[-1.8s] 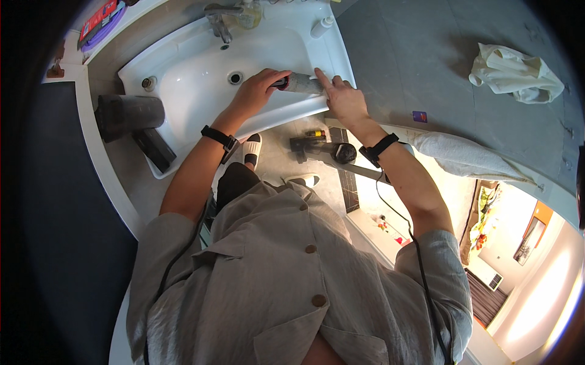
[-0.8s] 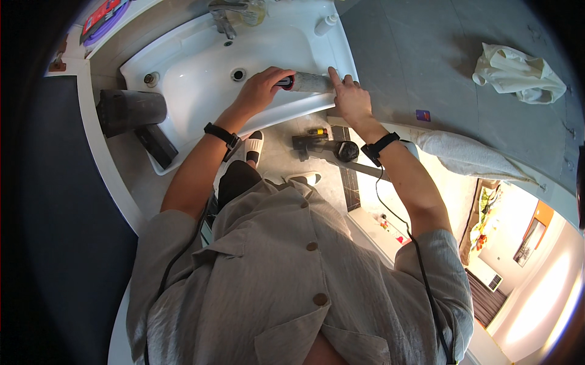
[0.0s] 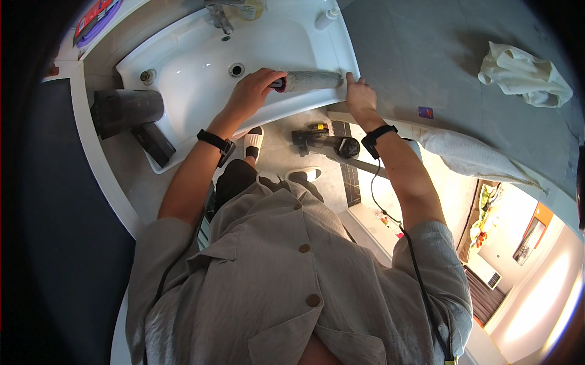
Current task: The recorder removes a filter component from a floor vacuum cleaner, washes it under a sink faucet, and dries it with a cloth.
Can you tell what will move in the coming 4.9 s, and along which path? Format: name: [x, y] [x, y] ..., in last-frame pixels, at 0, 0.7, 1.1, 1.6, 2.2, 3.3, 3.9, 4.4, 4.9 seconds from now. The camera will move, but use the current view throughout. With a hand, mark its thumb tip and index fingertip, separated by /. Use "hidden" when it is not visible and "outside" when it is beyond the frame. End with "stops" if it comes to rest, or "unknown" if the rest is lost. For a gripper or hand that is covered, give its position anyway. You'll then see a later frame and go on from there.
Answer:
grey vacuum roller brush: [308, 81] [291, 81] [281, 86] [299, 82] [296, 83] [234, 81] [215, 82] [209, 84] [220, 79]
white pump soap bottle with blue label: hidden [198, 32] [183, 32] [192, 28] [195, 25] stops
small white scrub brush: hidden outside outside outside outside [260, 26] [239, 45] [244, 39] [245, 48]
left hand: [271, 88]/[284, 73] [265, 96]/[270, 77] [264, 100]/[268, 80] [266, 101]/[271, 82] [267, 102]/[273, 83] [212, 96]/[208, 81] [195, 99]/[189, 85] [187, 102]/[182, 89] [193, 93]/[190, 79]
right hand: [353, 90]/[350, 72] [205, 35]/[192, 11] [190, 30]/[183, 18] [212, 34]/[203, 18] [210, 54]/[214, 39] [265, 41]/[266, 13] [236, 57]/[245, 36] [244, 50]/[251, 21] [253, 59]/[246, 30]

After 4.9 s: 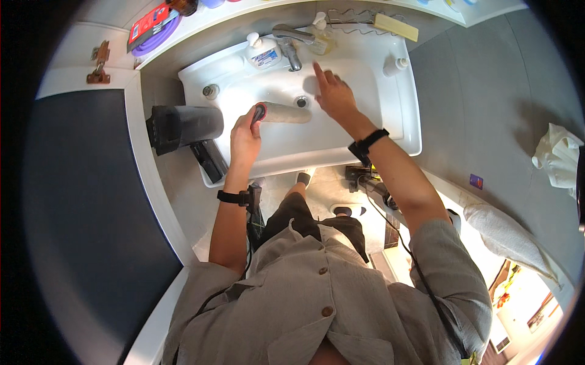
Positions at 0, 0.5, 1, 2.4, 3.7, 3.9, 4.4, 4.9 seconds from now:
grey vacuum roller brush: [283, 113] [294, 106] [300, 107] [306, 103] [305, 112] [307, 109] stops
small white scrub brush: [313, 86] [318, 103] [329, 101] [278, 115] [338, 98] [279, 113] stops
left hand: [256, 122]/[254, 107] [268, 119]/[274, 98] [279, 117]/[276, 103] [266, 126]/[265, 116] [274, 123]/[273, 111] [263, 124]/[264, 118] [267, 122]/[268, 112] [270, 122]/[268, 111]
right hand: [319, 97]/[315, 66] [320, 114]/[315, 94] [331, 113]/[330, 93] [288, 118]/[276, 108] [339, 107]/[334, 91] [284, 125]/[274, 111] [283, 118]/[274, 104] [289, 118]/[278, 104]

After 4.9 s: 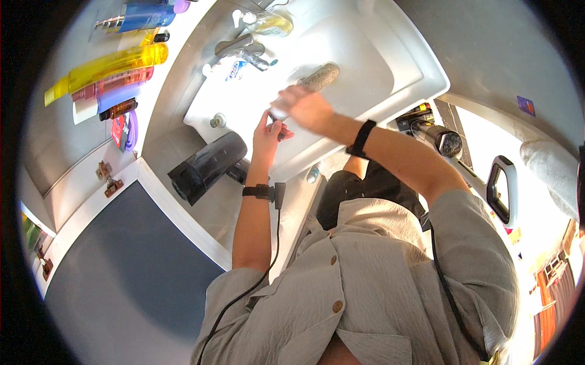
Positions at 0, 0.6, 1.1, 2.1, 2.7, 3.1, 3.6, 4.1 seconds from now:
grey vacuum roller brush: [308, 86] [306, 87] [306, 83] [312, 86] [304, 87] [288, 94] [286, 93] [315, 79]
small white scrub brush: [279, 110] [274, 113] [275, 108] [276, 109] [273, 112] [292, 94] [289, 90] [282, 100]
left hand: [280, 122]/[275, 111] [271, 120]/[273, 114] [272, 121]/[266, 109] [277, 116]/[280, 110] [272, 120]/[272, 112] [271, 111]/[270, 104] [274, 113]/[269, 103] [280, 113]/[280, 103]
right hand: [293, 110]/[276, 103] [296, 109]/[276, 100] [295, 106]/[277, 100] [304, 101]/[282, 95] [296, 115]/[270, 107] [304, 95]/[287, 88] [301, 89]/[286, 83] [298, 102]/[278, 89]

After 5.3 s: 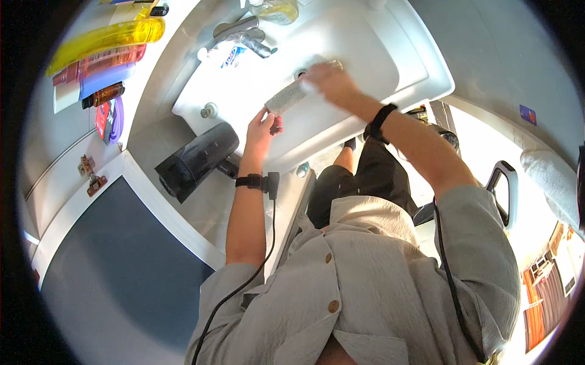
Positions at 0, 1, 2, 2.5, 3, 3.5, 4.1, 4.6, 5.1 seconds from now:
small white scrub brush: [309, 85] [306, 79] [302, 83] [318, 74] [308, 77] [310, 75] [334, 64] [336, 67] [332, 61]
left hand: [272, 115]/[273, 106] [270, 111]/[272, 107] [268, 110]/[264, 100] [273, 113]/[274, 104] [270, 113]/[267, 101] [271, 115]/[269, 103] [274, 115]/[279, 112] [275, 113]/[269, 98] [272, 111]/[273, 102]
right hand: [323, 88]/[304, 77] [317, 85]/[302, 71] [315, 86]/[297, 74] [329, 75]/[313, 67] [323, 79]/[304, 67] [322, 74]/[306, 67] [342, 71]/[330, 56] [348, 74]/[333, 59] [345, 70]/[327, 55]

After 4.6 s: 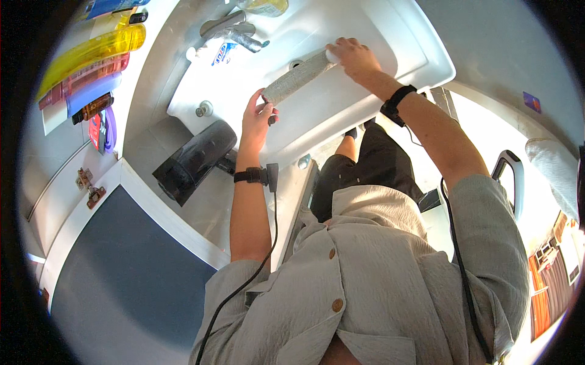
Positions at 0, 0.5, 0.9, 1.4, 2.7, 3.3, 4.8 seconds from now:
grey vacuum roller brush: [298, 77] [297, 74] [297, 78] [281, 83] [293, 77] [305, 70] [285, 62]
small white scrub brush: [333, 56] [328, 50] [307, 70] [286, 82] [303, 71] [267, 98] [260, 104]
left hand: [272, 106]/[265, 91] [268, 105]/[270, 95] [272, 102]/[277, 100] [267, 101]/[268, 95] [268, 100]/[271, 93] [270, 104]/[273, 100] [267, 101]/[269, 98]
right hand: [345, 62]/[329, 48] [343, 58]/[323, 44] [323, 76]/[301, 64] [301, 85]/[280, 76] [315, 72]/[298, 66] [284, 93]/[264, 88] [270, 104]/[253, 100]

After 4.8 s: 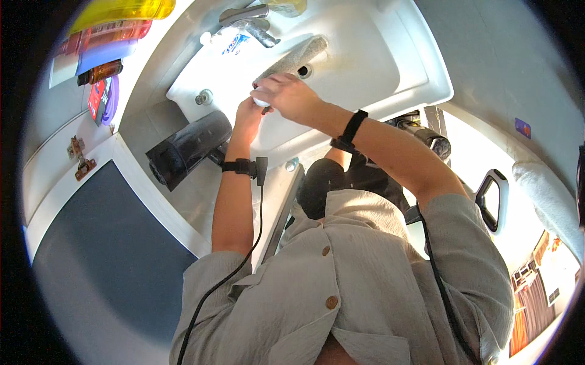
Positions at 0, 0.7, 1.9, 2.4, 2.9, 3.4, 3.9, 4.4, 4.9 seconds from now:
grey vacuum roller brush: [291, 62] [301, 76] [295, 76] [292, 74] [304, 80] [303, 79] [288, 83] [292, 73] [291, 59]
small white scrub brush: [261, 99] [332, 59] [306, 71] [330, 58] [338, 56] [342, 63] [306, 72] [315, 66] [328, 61]
left hand: [267, 98]/[270, 95] [270, 97]/[276, 94] [268, 97]/[274, 96] [260, 96]/[266, 92] [267, 100]/[275, 99] [272, 104]/[279, 106] [262, 106]/[270, 106] [265, 98]/[273, 98] [267, 91]/[272, 90]
right hand: [271, 101]/[255, 95] [345, 64]/[326, 50] [315, 75]/[300, 62] [340, 68]/[327, 50] [341, 68]/[335, 49] [349, 71]/[338, 54] [321, 76]/[303, 66] [323, 70]/[309, 60] [336, 70]/[324, 53]

